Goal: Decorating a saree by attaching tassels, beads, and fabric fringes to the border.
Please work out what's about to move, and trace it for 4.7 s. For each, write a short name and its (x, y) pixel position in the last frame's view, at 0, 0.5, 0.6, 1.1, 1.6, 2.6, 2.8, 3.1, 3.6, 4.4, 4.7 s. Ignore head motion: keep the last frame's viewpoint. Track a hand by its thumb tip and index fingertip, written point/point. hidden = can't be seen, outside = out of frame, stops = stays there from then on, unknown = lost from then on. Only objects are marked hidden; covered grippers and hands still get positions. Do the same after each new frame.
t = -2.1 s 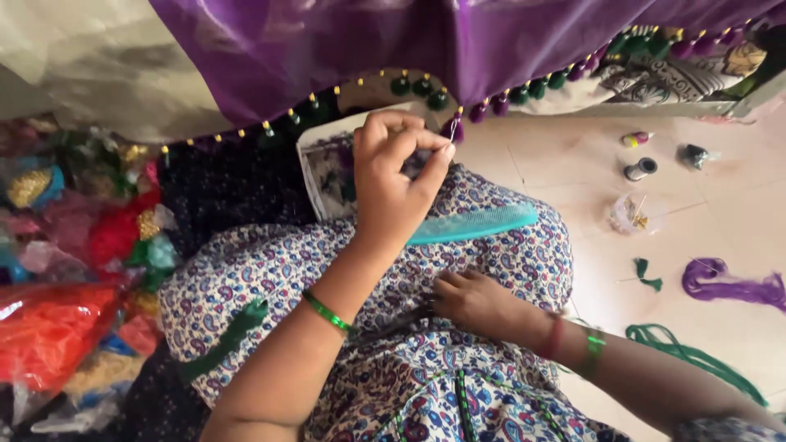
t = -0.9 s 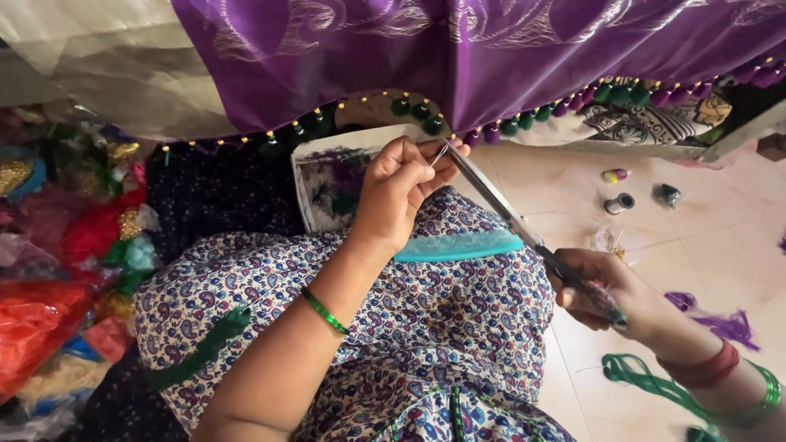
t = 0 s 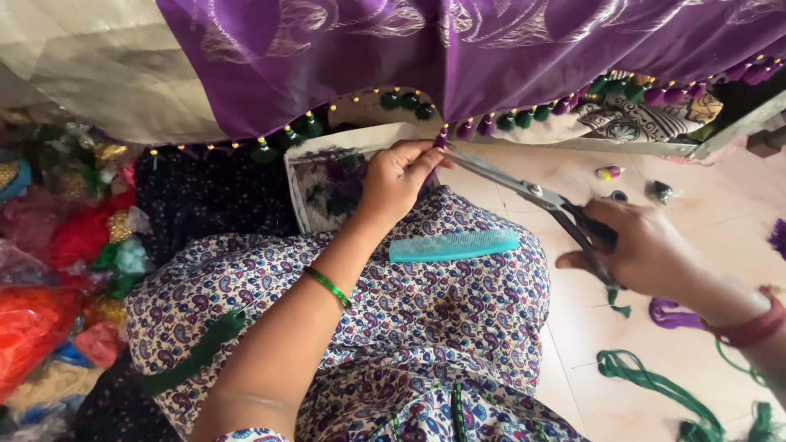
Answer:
metal scissors with black handles: (543, 196) (524, 186) (523, 209) (476, 333) stops
purple thread bundle: (434, 172) (431, 185) (423, 204) (339, 300) (319, 261) (437, 204) (441, 208) (440, 197) (435, 190) (419, 191) (394, 202)
left hand: (440, 153)/(449, 154) (436, 161)/(444, 168) (427, 183)/(433, 190) (333, 371)/(343, 375) (257, 326)/(274, 329) (407, 143)/(407, 146) (406, 156)/(410, 158) (426, 182)/(427, 180) (427, 205)/(425, 200) (427, 207)/(428, 201) (429, 198)/(427, 190)
right hand: (559, 263)/(595, 235) (542, 245)/(581, 223) (542, 263)/(576, 245) (456, 287)/(451, 283) (390, 213)/(378, 210) (462, 209)/(451, 203) (463, 210)/(450, 197) (465, 199)/(443, 177) (462, 188)/(447, 174) (453, 185)/(444, 172) (468, 185)/(457, 176)

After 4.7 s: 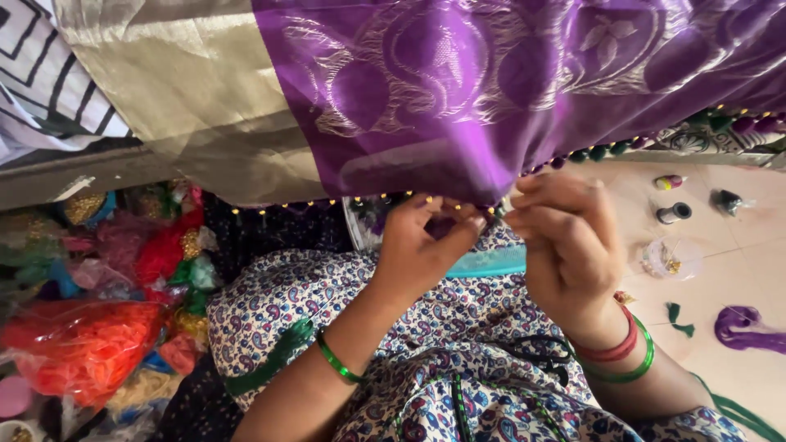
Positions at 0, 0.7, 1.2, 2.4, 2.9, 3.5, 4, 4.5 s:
purple thread bundle: (442, 226) (484, 241) (514, 208) hidden (624, 214) (449, 279) (450, 234) (447, 243)
purple and gold saree: (418, 98) (427, 100) (420, 109) (406, 122) (412, 108) (398, 106) (406, 93) (406, 113)
left hand: (476, 220)/(473, 212) (496, 211)/(510, 213) (501, 202)/(511, 202) (480, 219)/(484, 220) (460, 232)/(468, 225) (447, 205)/(454, 201) (445, 207)/(455, 217) (463, 192)/(466, 212)
right hand: (522, 214)/(513, 207) (535, 206)/(541, 202) (566, 170)/(576, 173) unknown

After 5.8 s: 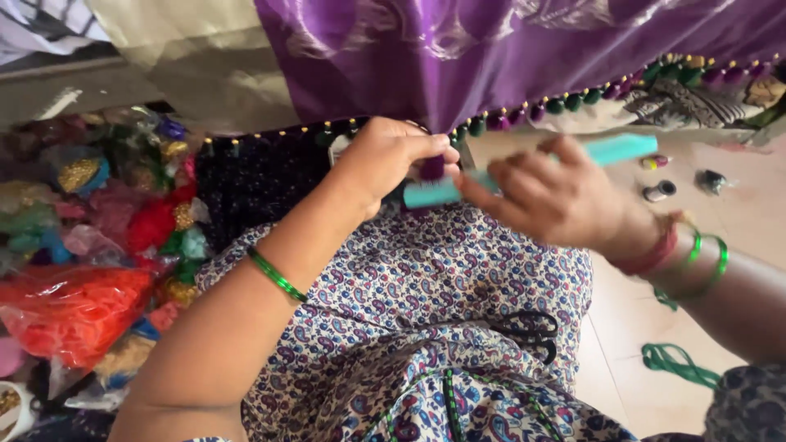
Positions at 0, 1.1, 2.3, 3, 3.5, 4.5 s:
turquoise comb: (531, 171) (533, 169) (584, 216) (524, 177) (428, 292) (435, 257)
purple thread bundle: (431, 169) (425, 189) (443, 184) (425, 177) (428, 174) (451, 169)
purple and gold saree: (405, 59) (400, 52) (417, 53) (395, 48) (387, 56) (400, 29)
left hand: (443, 139)/(451, 154) (444, 144)/(452, 157) (453, 157)/(467, 157) (440, 147)/(448, 161) (434, 183)/(438, 186) (454, 179)/(453, 165)
right hand: (499, 174)/(460, 163) (502, 182)/(465, 164) (627, 207)/(625, 199) (487, 191)/(449, 171) (447, 253)/(444, 253) (460, 165)/(449, 163)

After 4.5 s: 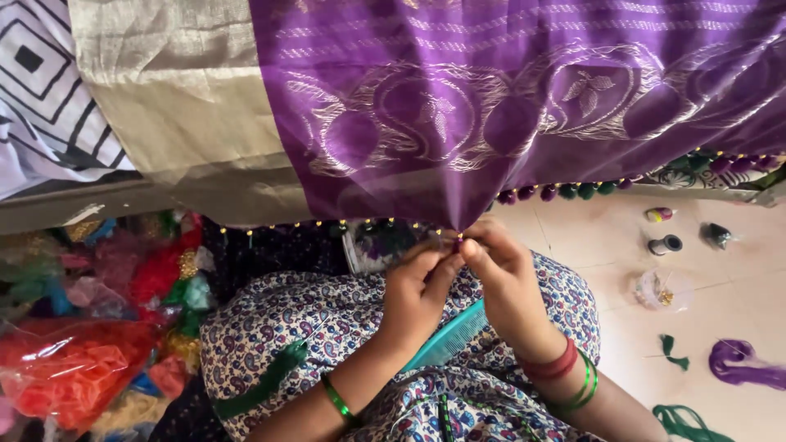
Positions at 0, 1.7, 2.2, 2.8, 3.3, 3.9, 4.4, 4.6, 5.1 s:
purple thread bundle: (457, 248) (436, 283) (448, 266) (459, 266) (451, 266) (440, 280) (429, 292) (424, 279) (414, 286)
purple and gold saree: (411, 123) (421, 120) (419, 128) (415, 141) (410, 146) (415, 146) (418, 147) (422, 136) (416, 141)
thin gold thread: hidden hidden (469, 317) (466, 305) (463, 294) (449, 293) (453, 261) (429, 253) (431, 256)
left hand: (460, 257)/(459, 242) (460, 252)/(466, 249) (446, 249)/(456, 244) (450, 253)/(461, 249) (444, 252)/(455, 247) (446, 247)/(451, 243) (444, 285)/(444, 275) (430, 263)/(433, 268) (409, 262)/(411, 246)
right hand: (466, 245)/(455, 241) outside (489, 309)/(468, 303) (564, 285)/(559, 284) (472, 307)/(491, 290) (458, 305)/(469, 279) (488, 247)/(471, 243) (454, 238)/(427, 231) (421, 220)/(415, 219)

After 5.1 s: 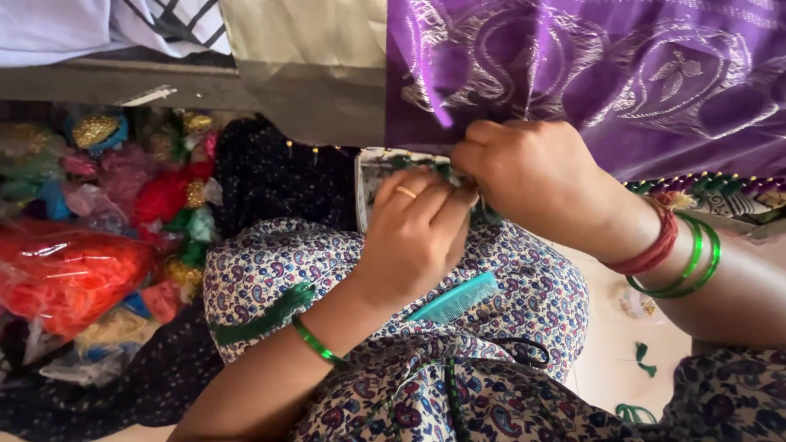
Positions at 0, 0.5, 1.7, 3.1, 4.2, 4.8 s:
purple thread bundle: (454, 238) (442, 244) (473, 210) (453, 220) (480, 208) (488, 212)
purple and gold saree: (504, 80) (485, 81) (498, 68) (485, 69) (482, 70) (474, 67)
thin gold thread: (481, 209) (482, 213) (481, 213) (477, 203) (495, 206) (500, 207)
left hand: (465, 208)/(474, 190) (466, 220)/(471, 210) (469, 212)/(466, 202) (483, 218)/(476, 209) (494, 220)/(493, 212) (467, 208)/(474, 197)
right hand: (479, 170)/(474, 167) (508, 217)/(504, 208) (532, 237)/(497, 220) (488, 205)/(489, 200) (531, 223)/(506, 198) (496, 213)/(486, 190)

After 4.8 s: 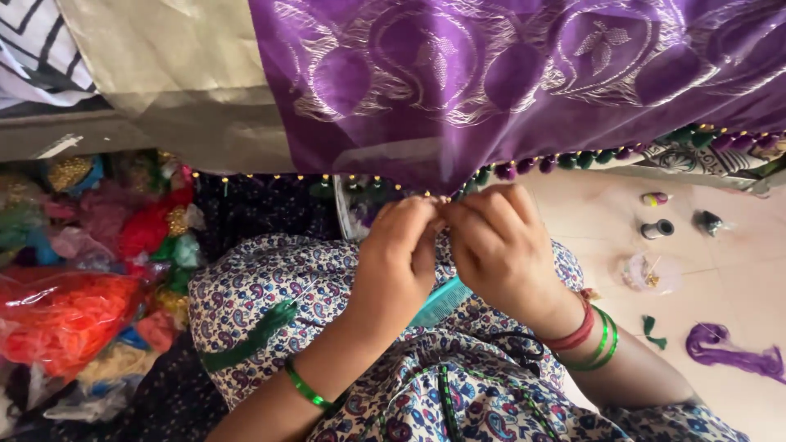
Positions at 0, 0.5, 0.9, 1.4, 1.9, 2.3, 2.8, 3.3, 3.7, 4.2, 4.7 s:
purple thread bundle: (454, 224) (461, 227) (456, 235) (446, 233) (444, 217) (441, 220) (438, 223) (434, 227) (459, 233) stops
thin gold thread: (463, 217) (468, 218) (460, 216) (459, 215) (449, 206) (453, 199) (458, 190) (471, 202) (481, 212) (455, 222) (449, 205)
left hand: (430, 223)/(435, 211) (455, 250)/(460, 242) (482, 253)/(472, 239) (450, 217)/(438, 213) (430, 200)/(420, 206) (460, 216)/(463, 210) (449, 221)/(444, 222) (464, 230)/(457, 227) (452, 208)/(445, 211) (434, 205)/(427, 212) (447, 224)/(440, 222)
right hand: (461, 224)/(445, 203) (492, 200)/(482, 198) (476, 236)/(477, 230) (484, 221)/(477, 213) (498, 222)/(468, 206) (490, 230)/(476, 217) (466, 210)/(467, 193) (498, 218)/(482, 207) (511, 211)/(516, 212) (485, 221)/(493, 223) (489, 314)/(481, 301)

